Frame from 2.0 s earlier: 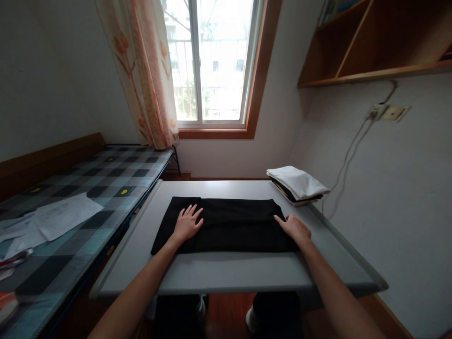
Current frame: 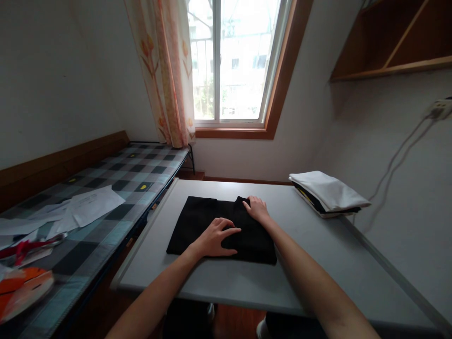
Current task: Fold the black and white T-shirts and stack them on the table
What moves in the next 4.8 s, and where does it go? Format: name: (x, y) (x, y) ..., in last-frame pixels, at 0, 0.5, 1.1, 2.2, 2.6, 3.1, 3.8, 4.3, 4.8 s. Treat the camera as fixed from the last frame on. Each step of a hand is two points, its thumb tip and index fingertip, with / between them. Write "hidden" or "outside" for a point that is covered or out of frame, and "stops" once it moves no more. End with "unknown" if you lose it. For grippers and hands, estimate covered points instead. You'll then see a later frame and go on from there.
left hand: (234, 251)/(241, 230) (231, 241)/(235, 238) (230, 252)/(240, 238) (212, 222)/(210, 222) (218, 220)/(217, 220) (229, 224)/(226, 214) (236, 248)/(235, 234) (226, 249)/(234, 248) (231, 244)/(236, 228)
right hand: (244, 202)/(247, 201) (241, 196)/(241, 194) (236, 198)/(236, 199) (237, 220)/(237, 209) unknown

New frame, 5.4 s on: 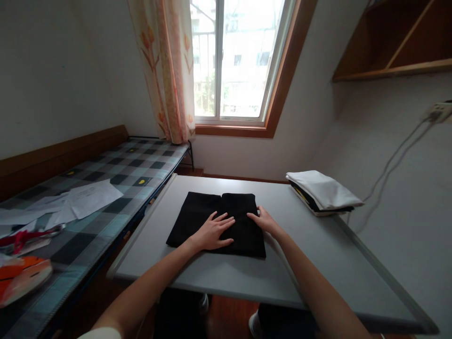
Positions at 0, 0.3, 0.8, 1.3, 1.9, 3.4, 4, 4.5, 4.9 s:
black T-shirt with pink lettering: (220, 221) (247, 223) (261, 225) (238, 222) (237, 217) (249, 213) (248, 214) (250, 212) (264, 224)
left hand: (233, 242)/(240, 222) (230, 231)/(236, 217) (232, 212)/(236, 207) (230, 208)/(223, 197) (223, 208)/(227, 205) (228, 217)/(231, 210) (234, 228)/(235, 208) (259, 236)/(268, 232) (279, 247)/(285, 238)
right hand: (248, 213)/(250, 210) (275, 209)/(277, 205) (287, 197)/(282, 196) (244, 224)/(242, 209) (231, 243)/(231, 224) (261, 223)/(262, 223) (257, 225)/(260, 211) (287, 228)/(283, 226) (289, 222)/(278, 227)

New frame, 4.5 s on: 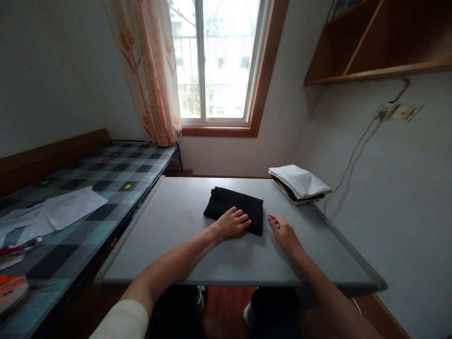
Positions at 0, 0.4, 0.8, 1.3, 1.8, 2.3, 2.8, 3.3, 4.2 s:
black T-shirt with pink lettering: (235, 206) (248, 215) (284, 201) (294, 186) (301, 175) stops
left hand: (245, 227)/(253, 223) (263, 235)/(267, 226) (219, 210)/(223, 210) (220, 214)/(224, 211) (221, 215)/(224, 215) (221, 216)/(224, 217) (210, 207)/(211, 200) (212, 212)/(208, 199) (213, 215)/(210, 201)
right hand: (269, 218)/(267, 217) (270, 212)/(262, 218) (294, 188)/(289, 177) unknown

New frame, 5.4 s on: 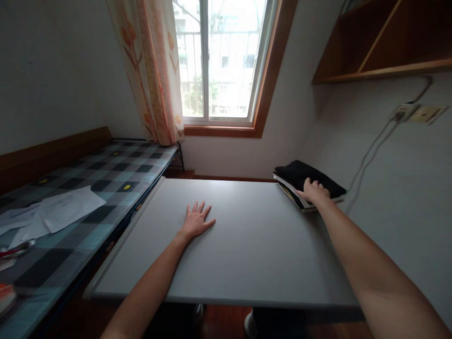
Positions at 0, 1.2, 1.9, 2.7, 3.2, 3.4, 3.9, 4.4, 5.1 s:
black T-shirt with pink lettering: (309, 178) hidden (239, 212) (223, 216) (219, 238) (218, 240) (218, 237) (211, 238) (220, 256)

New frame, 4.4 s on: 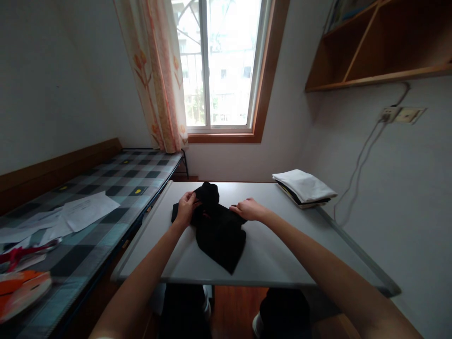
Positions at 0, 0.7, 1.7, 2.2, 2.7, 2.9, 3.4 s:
black T-shirt with pink lettering: (218, 227) (225, 236) (234, 206) (236, 224) (234, 213) (237, 218) (241, 210)
left hand: (197, 192)/(196, 195) (205, 193)/(207, 189) (167, 198)/(168, 198) (188, 200)/(190, 196) (157, 196)/(160, 205) (186, 206)/(188, 203) (206, 191)/(205, 195)
right hand: (231, 210)/(238, 216) (215, 193)/(212, 204) (296, 166)/(297, 166) (263, 209)/(259, 197) (272, 187)/(269, 183) (268, 189)/(265, 185) (273, 182)/(274, 184)

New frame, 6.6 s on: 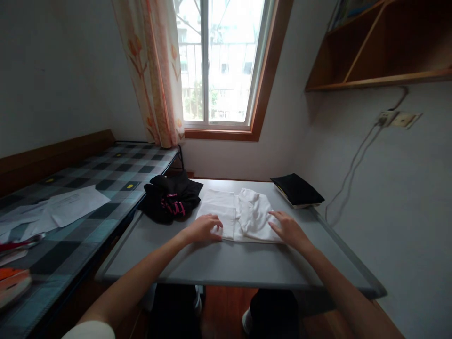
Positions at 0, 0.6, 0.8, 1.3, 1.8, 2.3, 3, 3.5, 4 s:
white T-shirt: (238, 215) (225, 208) (224, 213) (220, 213) (226, 216) (241, 215) (172, 178) (176, 198) (177, 199)
plain black T-shirt: (297, 189) (297, 189) (297, 189) (297, 189) (297, 189) (297, 189) (297, 189) (296, 185) (266, 182)
left hand: (221, 239)/(221, 232) (172, 187)/(170, 191) (169, 200)/(166, 197) (221, 230)/(226, 228) (218, 227)/(218, 228) (179, 193)/(180, 188) (144, 138)/(139, 136) (184, 204)/(187, 192) (183, 203)/(186, 191)
right hand: (271, 224)/(267, 214) (259, 215)/(263, 218) (265, 214)/(267, 215) unknown

